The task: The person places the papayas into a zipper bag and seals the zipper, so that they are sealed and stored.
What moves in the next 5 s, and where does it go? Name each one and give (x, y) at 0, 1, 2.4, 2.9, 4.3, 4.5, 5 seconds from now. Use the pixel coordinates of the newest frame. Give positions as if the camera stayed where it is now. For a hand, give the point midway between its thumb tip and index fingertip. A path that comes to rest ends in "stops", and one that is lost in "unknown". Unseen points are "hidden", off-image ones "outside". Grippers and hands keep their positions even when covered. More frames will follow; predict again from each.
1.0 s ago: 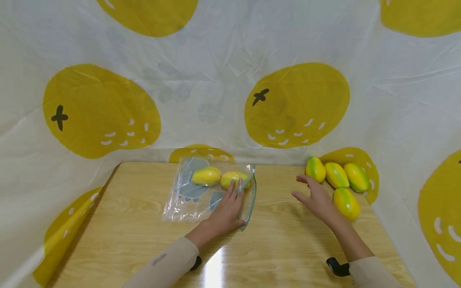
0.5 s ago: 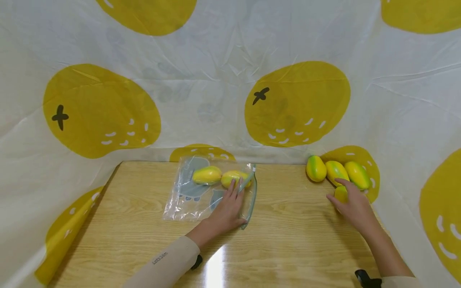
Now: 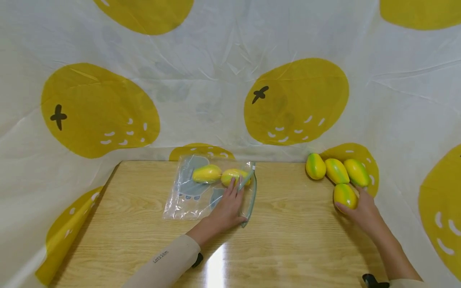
yellow-green papaya: (345, 197) (338, 197) (276, 186) (265, 187) (250, 185) (248, 186) (239, 180)
yellow-green papaya: (207, 174) (207, 174) (207, 174) (207, 174) (194, 174) stops
yellow-green papaya: (235, 178) (235, 178) (235, 178) (235, 178) (219, 176) stops
right hand: (352, 194) (345, 196) (286, 188) (275, 189) (263, 180) (262, 178) (259, 172)

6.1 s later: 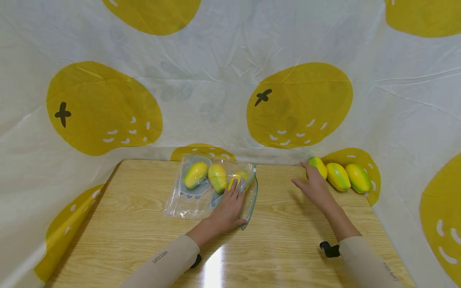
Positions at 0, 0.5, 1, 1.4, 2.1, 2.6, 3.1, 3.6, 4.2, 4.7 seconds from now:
yellow-green papaya: (318, 167) (314, 170) (312, 168) (310, 173) (309, 178) (303, 183) (289, 189) (268, 196) (256, 199) (253, 198)
right hand: (303, 172) (322, 167) (318, 169) (316, 175) (316, 178) (311, 184) (298, 191) (277, 198) (267, 200) (261, 198)

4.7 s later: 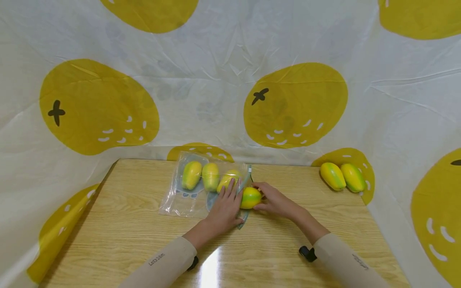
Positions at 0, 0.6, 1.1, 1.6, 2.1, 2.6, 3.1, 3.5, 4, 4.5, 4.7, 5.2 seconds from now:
yellow-green papaya: (249, 198) (245, 197) (242, 198) (239, 198) stops
yellow-green papaya: (333, 176) (333, 176) (333, 176) (333, 176) (333, 176) (333, 176) (333, 176) (331, 171) (328, 173) (326, 177) (325, 177) (321, 181)
right hand: (257, 197) (256, 196) (254, 197) (252, 196) (264, 192) (301, 178) (331, 167) (337, 166) (334, 171) (332, 178) (332, 179) (327, 182)

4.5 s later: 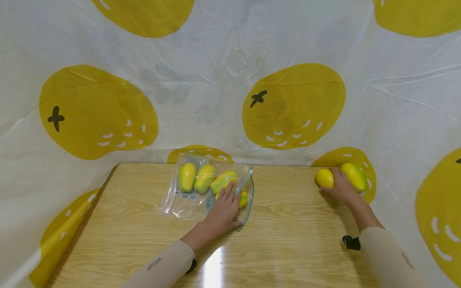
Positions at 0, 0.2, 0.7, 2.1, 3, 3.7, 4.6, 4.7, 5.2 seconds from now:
yellow-green papaya: (238, 199) (238, 199) (238, 199) (238, 199) (238, 199) (217, 199) (208, 200) (207, 199) (202, 200)
yellow-green papaya: (325, 178) (324, 179) (320, 183) (269, 191) (261, 193) (255, 194) (248, 198) (247, 198) (243, 199)
right hand: (332, 179) (333, 180) (327, 183) (279, 191) (269, 194) (260, 194) (256, 198) (257, 197) (253, 199)

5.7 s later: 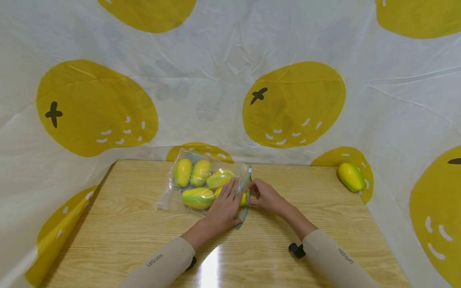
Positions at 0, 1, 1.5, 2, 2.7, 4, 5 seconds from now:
yellow-green papaya: (236, 197) (225, 193) stops
yellow-green papaya: (351, 177) (351, 177) (351, 177) (351, 177) (346, 174) (328, 185) (284, 187)
right hand: (252, 197) (272, 192) (305, 184) (347, 170) (356, 176) (335, 184) (292, 187)

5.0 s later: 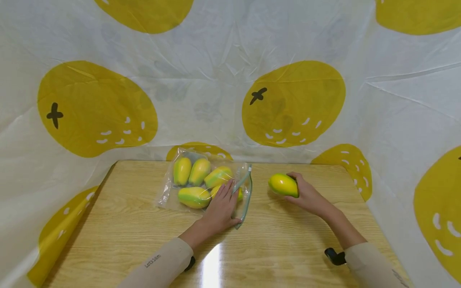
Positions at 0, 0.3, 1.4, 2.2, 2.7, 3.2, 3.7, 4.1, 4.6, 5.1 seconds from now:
yellow-green papaya: (194, 198) (194, 198) (191, 196) (184, 192) stops
yellow-green papaya: (225, 193) (225, 193) (216, 193) (210, 192) stops
yellow-green papaya: (284, 186) (271, 187) (253, 193) (246, 194) (242, 192) (238, 187) (234, 183) stops
right hand: (292, 186) (279, 189) (260, 191) (254, 192) (250, 189) (254, 185) (255, 182) (256, 171) stops

